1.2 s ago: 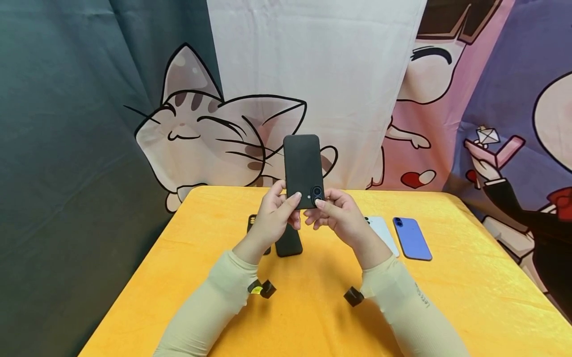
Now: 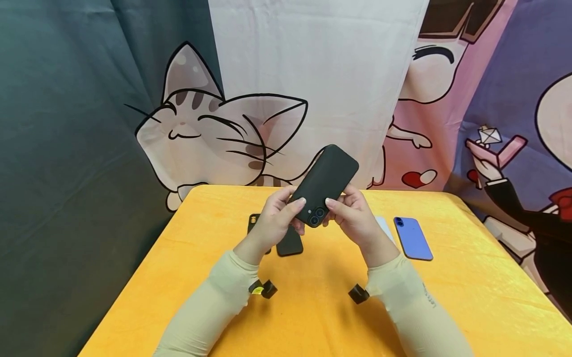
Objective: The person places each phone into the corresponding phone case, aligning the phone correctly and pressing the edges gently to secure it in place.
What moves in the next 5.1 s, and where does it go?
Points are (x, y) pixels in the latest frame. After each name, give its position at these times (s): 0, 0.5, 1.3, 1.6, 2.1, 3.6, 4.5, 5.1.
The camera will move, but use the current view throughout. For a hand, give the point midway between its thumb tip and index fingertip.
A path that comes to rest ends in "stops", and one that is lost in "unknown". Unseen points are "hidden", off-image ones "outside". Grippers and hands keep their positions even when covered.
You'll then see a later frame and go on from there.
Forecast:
phone in black case: (324, 185) (325, 184) (318, 192) (315, 191) (313, 192) (313, 219) (310, 218) (314, 190)
left hand: (307, 200) (313, 199) (295, 201) (289, 196) (284, 194) (292, 200) (285, 190) (296, 182)
right hand: (326, 195) (327, 196) (342, 181) (337, 181) (335, 184) (329, 210) (320, 214) (324, 193)

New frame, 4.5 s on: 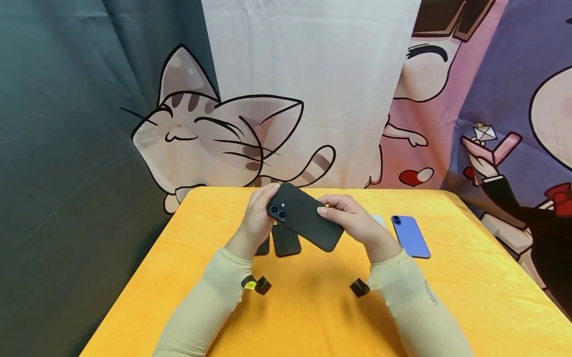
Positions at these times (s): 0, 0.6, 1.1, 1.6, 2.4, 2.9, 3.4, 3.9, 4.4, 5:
phone in black case: (306, 217) (309, 190) (306, 189) (308, 194) stops
left hand: (281, 190) (292, 182) (287, 178) (292, 180) (297, 183) (299, 191) (298, 195) (296, 194) (297, 189) (297, 185)
right hand: (316, 213) (320, 192) (314, 190) (317, 196) (321, 189) (320, 190) (320, 187) (319, 187) (322, 183) (324, 179)

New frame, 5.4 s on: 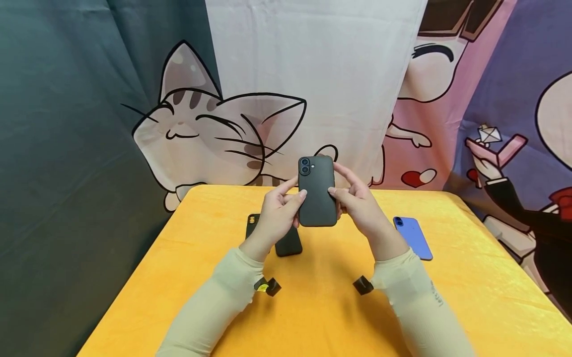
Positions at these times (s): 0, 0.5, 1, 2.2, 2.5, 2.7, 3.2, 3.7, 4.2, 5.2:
phone in black case: (317, 191) (336, 188) (347, 202) (350, 238) stops
left hand: (304, 182) (323, 180) (339, 198) (346, 248) (346, 249) (345, 249) (343, 247) (342, 247) (341, 245) (246, 223)
right hand: (331, 176) (347, 174) (358, 190) (355, 230) (356, 232) (356, 233) (355, 234) (354, 236) (346, 236) (271, 221)

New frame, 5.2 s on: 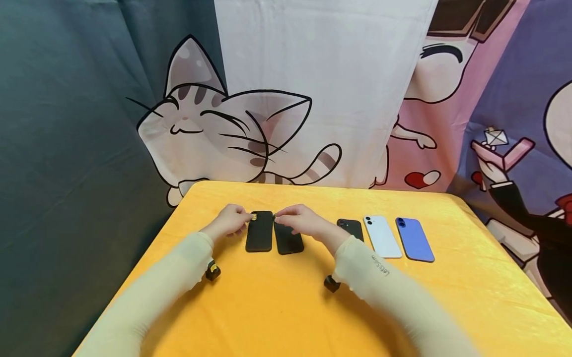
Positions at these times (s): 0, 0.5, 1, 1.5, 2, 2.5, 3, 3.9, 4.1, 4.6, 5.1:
black phone case: (259, 231) (259, 231) (259, 231) (259, 231) (260, 230) (259, 222) (274, 196) (327, 185) (328, 187) (328, 191) (326, 193)
left hand: (249, 221) (243, 230) (247, 230) (246, 228) (248, 230) (250, 220) (263, 196) (316, 187) (316, 188) (316, 191) (316, 193)
right hand: (274, 219) (257, 227) (257, 230) (257, 229) (261, 225) (265, 217) (292, 193) (338, 182) (339, 184) (339, 188) (338, 190)

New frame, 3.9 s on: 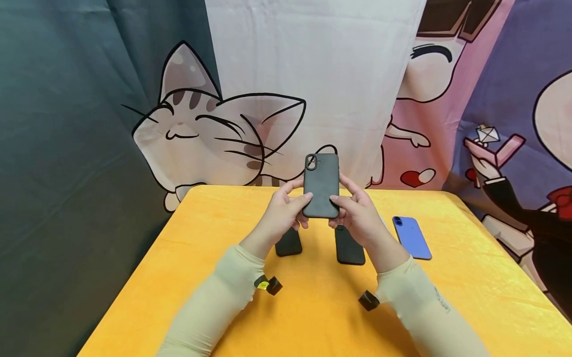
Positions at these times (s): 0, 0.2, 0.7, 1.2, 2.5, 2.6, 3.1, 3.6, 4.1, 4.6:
right hand: (333, 182) (334, 184) (334, 188) (333, 190) (334, 191) (333, 192) (334, 192) (340, 188) (351, 191) (371, 209)

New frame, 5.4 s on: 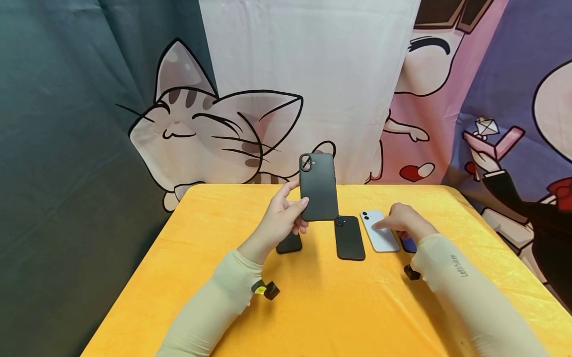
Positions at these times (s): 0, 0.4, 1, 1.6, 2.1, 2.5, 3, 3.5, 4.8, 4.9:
white phone: (380, 231) (380, 231) (380, 232) (379, 228) (379, 227) (378, 228) (379, 223) (366, 212) (320, 194) (320, 194)
right hand: (383, 226) (380, 226) (378, 226) (378, 223) (379, 220) (381, 218) (382, 214) (370, 201) (329, 186) (329, 185)

